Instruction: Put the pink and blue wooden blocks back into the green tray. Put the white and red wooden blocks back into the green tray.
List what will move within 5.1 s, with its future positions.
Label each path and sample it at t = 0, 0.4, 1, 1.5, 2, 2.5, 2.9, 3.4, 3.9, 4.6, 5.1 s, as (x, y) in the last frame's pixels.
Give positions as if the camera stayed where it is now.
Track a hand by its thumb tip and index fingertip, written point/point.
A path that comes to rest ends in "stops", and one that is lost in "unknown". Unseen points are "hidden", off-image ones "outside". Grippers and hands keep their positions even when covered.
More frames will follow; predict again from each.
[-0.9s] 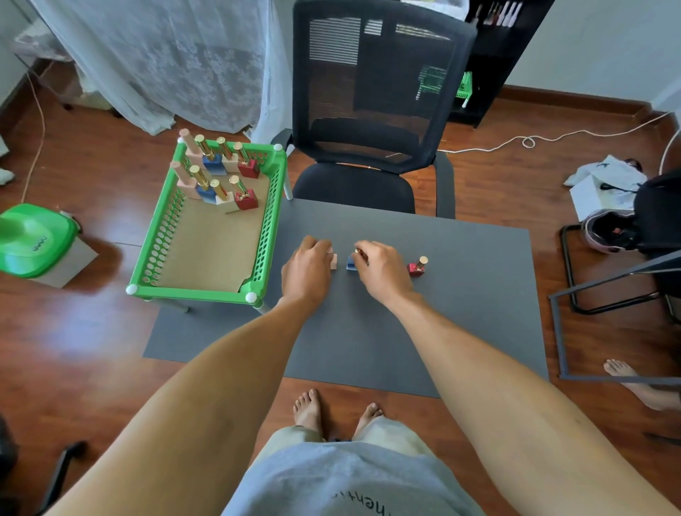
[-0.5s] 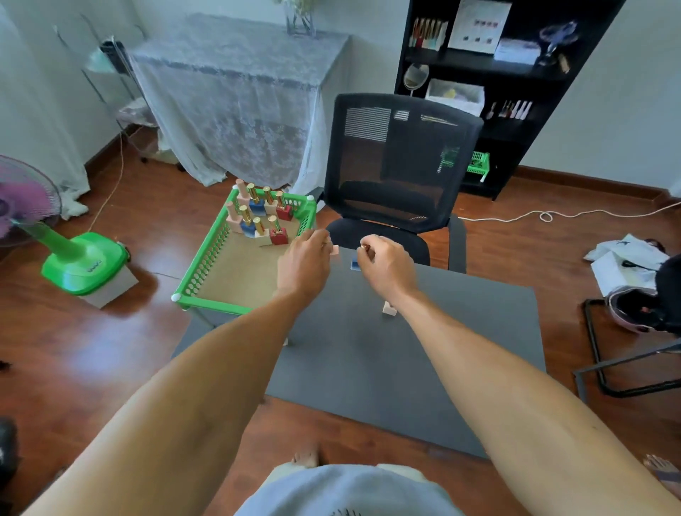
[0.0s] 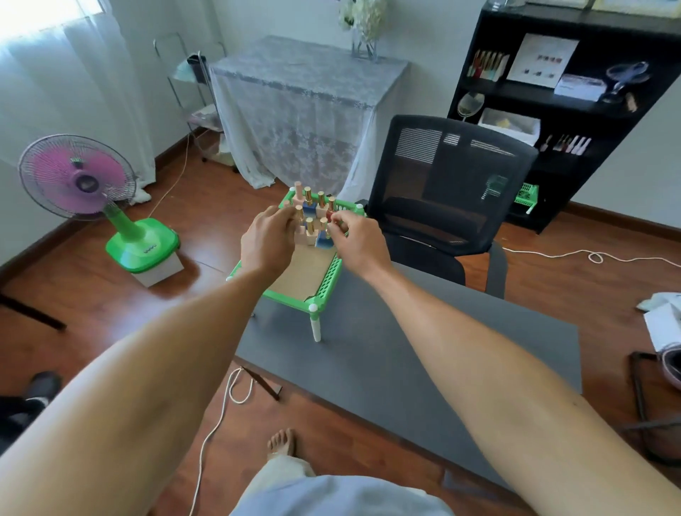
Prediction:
pink wooden block: (299, 234) (282, 226) (291, 215) stops
blue wooden block: (325, 239) (297, 234) (301, 220) stops
white wooden block: (425, 316) (425, 316) (425, 316) (425, 316) (425, 316) (425, 316) (425, 316) (430, 321) (412, 270) (310, 236) (312, 235)
red wooden block: (453, 329) (453, 329) (453, 329) (453, 329) (453, 329) (453, 329) (453, 329) (454, 330) (436, 281) (328, 239) (321, 234)
left hand: (290, 216)/(293, 217) (266, 210)/(269, 216) (276, 203)/(278, 204) (283, 200)/(284, 194) (299, 203)/(301, 199) (391, 266)/(397, 248) (427, 304)/(428, 289) (424, 311)/(425, 312) (408, 259)/(412, 254) (309, 219)/(310, 216) (308, 226)/(310, 221)
right hand: (333, 222)/(333, 225) (295, 217)/(297, 225) (299, 206)/(299, 213) (297, 195)/(302, 195) (360, 211)/(361, 206) (454, 280)/(457, 272) (466, 320)/(477, 304) (466, 328)/(462, 322) (450, 270)/(448, 268) (341, 223)/(341, 227) (325, 225)/(327, 224)

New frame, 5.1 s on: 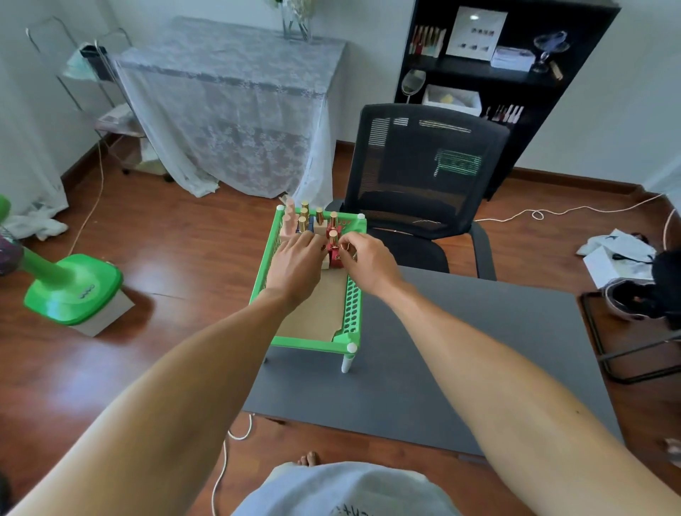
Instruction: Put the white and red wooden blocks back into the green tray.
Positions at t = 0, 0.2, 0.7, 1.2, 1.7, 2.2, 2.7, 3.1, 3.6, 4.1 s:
white wooden block: (325, 261) (323, 255) (318, 253) (317, 248) (316, 247) (323, 246) (324, 243) (320, 243) stops
red wooden block: (335, 257) (333, 251) (333, 250) (331, 251) (331, 252) (337, 251) (335, 243) stops
left hand: (321, 252)/(321, 246) (315, 249)/(321, 234) (307, 246)/(311, 242) (306, 247)/(306, 246) (298, 243)/(301, 237) (309, 243)/(308, 241) (311, 242)/(318, 235) (316, 239)/(311, 226) (276, 262)/(265, 242) (264, 265)/(272, 252)
right hand: (340, 248)/(340, 246) (337, 243)/(338, 238) (339, 242)/(339, 239) (337, 242)/(338, 238) (336, 242)/(337, 240) (342, 242)/(344, 241) (340, 236)/(339, 231) (336, 236)/(341, 224) (333, 246)/(337, 237) (331, 243)/(336, 231)

